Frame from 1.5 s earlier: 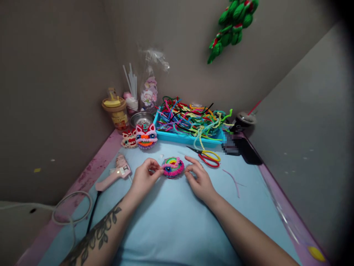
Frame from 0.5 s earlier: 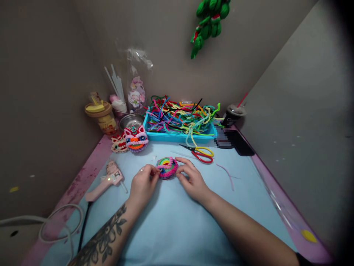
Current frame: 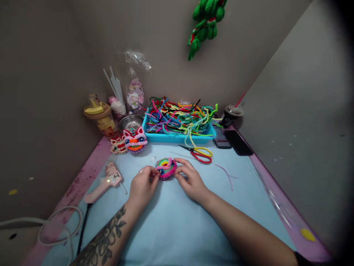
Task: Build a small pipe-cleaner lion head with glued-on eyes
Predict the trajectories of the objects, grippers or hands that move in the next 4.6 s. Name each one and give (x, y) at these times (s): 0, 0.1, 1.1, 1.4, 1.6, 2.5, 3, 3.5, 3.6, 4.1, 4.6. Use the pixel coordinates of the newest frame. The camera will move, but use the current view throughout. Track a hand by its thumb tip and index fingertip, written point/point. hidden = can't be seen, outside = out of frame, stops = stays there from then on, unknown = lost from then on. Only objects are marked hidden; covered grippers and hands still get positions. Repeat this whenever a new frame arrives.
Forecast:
left hand: (157, 175)/(155, 175) (157, 175)/(155, 175) (156, 172)/(152, 170) (155, 170)/(149, 170) (157, 171)/(150, 170) (162, 175)/(154, 173) (161, 174)/(154, 174) (162, 174)/(154, 174) (162, 175)/(154, 174) (157, 172)/(150, 171) (106, 181)/(98, 174)
right hand: (178, 174)/(176, 177) (178, 174)/(176, 177) (179, 174)/(176, 177) (179, 174)/(177, 176) (176, 177)/(174, 182) (171, 181)/(171, 186) (170, 181)/(171, 185) (171, 180)/(172, 186) (171, 180)/(172, 186) (173, 178)/(170, 181) (176, 181)/(172, 183)

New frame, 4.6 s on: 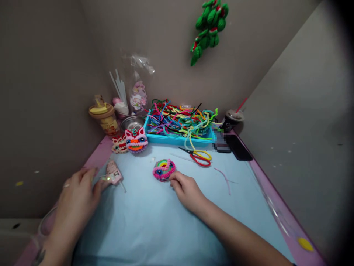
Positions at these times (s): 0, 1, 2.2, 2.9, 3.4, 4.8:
pink rainbow pipe-cleaner lion head: (164, 170) (164, 170) (164, 170) (162, 160) stops
pink hot glue gun: (111, 177) (148, 193) (156, 191) stops
thin metal pin: (168, 179) (169, 172) (170, 171) (169, 174) stops
left hand: (106, 178)/(99, 171) (141, 200)/(145, 188) (150, 198)/(150, 190) stops
right hand: (174, 182)/(170, 184) (175, 173)/(171, 173) (176, 173)/(173, 174) (174, 174)/(171, 177) (173, 176)/(169, 178) (172, 177)/(169, 179)

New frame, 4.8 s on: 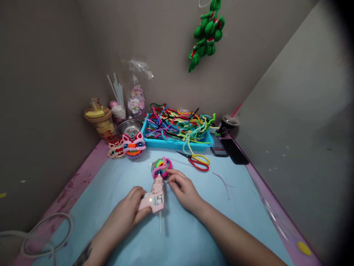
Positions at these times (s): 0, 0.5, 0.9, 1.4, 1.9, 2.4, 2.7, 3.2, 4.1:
pink hot glue gun: (154, 199) (154, 199) (154, 199) (153, 198) (151, 197) (149, 198) (91, 179) (107, 182) (108, 182)
left hand: (150, 207)/(148, 198) (150, 207)/(149, 196) (149, 207)/(149, 196) (147, 207)/(148, 196) (146, 205)/(147, 197) (140, 205)/(142, 192) (91, 186)/(82, 182) (106, 188)/(98, 182) (107, 188)/(99, 181)
right hand: (172, 183)/(168, 185) (171, 184)/(168, 185) (172, 184)/(168, 185) (172, 183)/(168, 185) (172, 183)/(169, 185) (172, 183)/(169, 185) (175, 179)/(171, 181) (168, 177)/(163, 179) (168, 177)/(163, 178)

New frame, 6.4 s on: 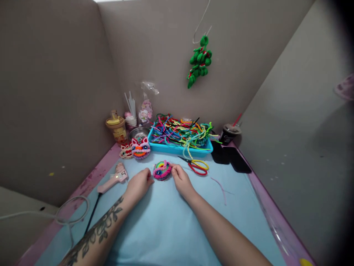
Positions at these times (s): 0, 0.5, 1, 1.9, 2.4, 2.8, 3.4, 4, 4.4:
left hand: (152, 181)/(150, 179) (150, 172)/(151, 172) (152, 171)/(155, 170) (152, 171)/(154, 171) (152, 170)/(152, 170) (154, 171)/(152, 172) (149, 167)/(146, 170) (164, 180)/(162, 174) (162, 178)/(161, 181)
right hand: (173, 170)/(171, 173) (174, 175)/(173, 179) (173, 175)/(172, 179) (173, 175)/(172, 179) (173, 175)/(172, 179) (173, 176)/(171, 179) (174, 175)/(172, 179) (169, 181)/(167, 185) (167, 182)/(165, 186)

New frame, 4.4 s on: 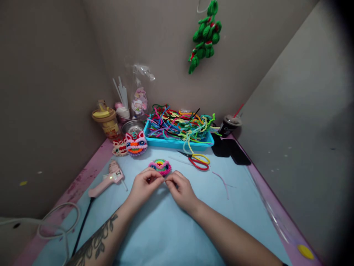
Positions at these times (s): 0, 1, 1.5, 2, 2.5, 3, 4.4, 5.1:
thin metal pin: (165, 180) (166, 181) (161, 183) (167, 181) (173, 171) (176, 170) (171, 169) (177, 171)
left hand: (163, 178)/(162, 181) (164, 179)/(165, 181) (153, 176)/(153, 181) unknown
right hand: (169, 181)/(166, 186) (168, 183)/(167, 189) (168, 185)/(165, 191) (171, 182)/(170, 187) (175, 173)/(175, 177) (179, 171)/(178, 174) (175, 171)/(174, 173) (180, 169)/(178, 172)

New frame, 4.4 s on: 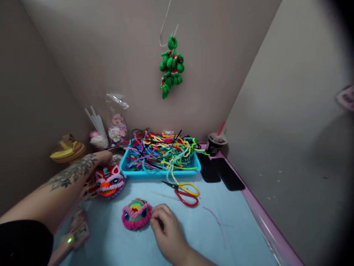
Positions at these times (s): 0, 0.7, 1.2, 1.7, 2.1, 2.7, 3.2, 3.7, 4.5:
thin metal pin: (150, 219) (154, 225) (145, 237) (148, 240) (149, 231) (158, 221) (152, 229) (151, 234) (152, 234)
left hand: (114, 141)/(113, 138) (120, 198)/(116, 198) (137, 234)/(133, 232) (95, 151)/(92, 152) (99, 146)/(99, 149) (109, 137)/(109, 143) (151, 226)/(149, 233) (149, 231)/(148, 239) (151, 234)/(150, 241)
right hand: (155, 220)/(152, 226) (158, 223)/(156, 225) (146, 242)/(146, 242) (151, 238)/(152, 241) (151, 234)/(152, 240) (158, 226)/(159, 231) (155, 235)/(155, 233) (154, 235)/(153, 240) (157, 234)/(153, 238)

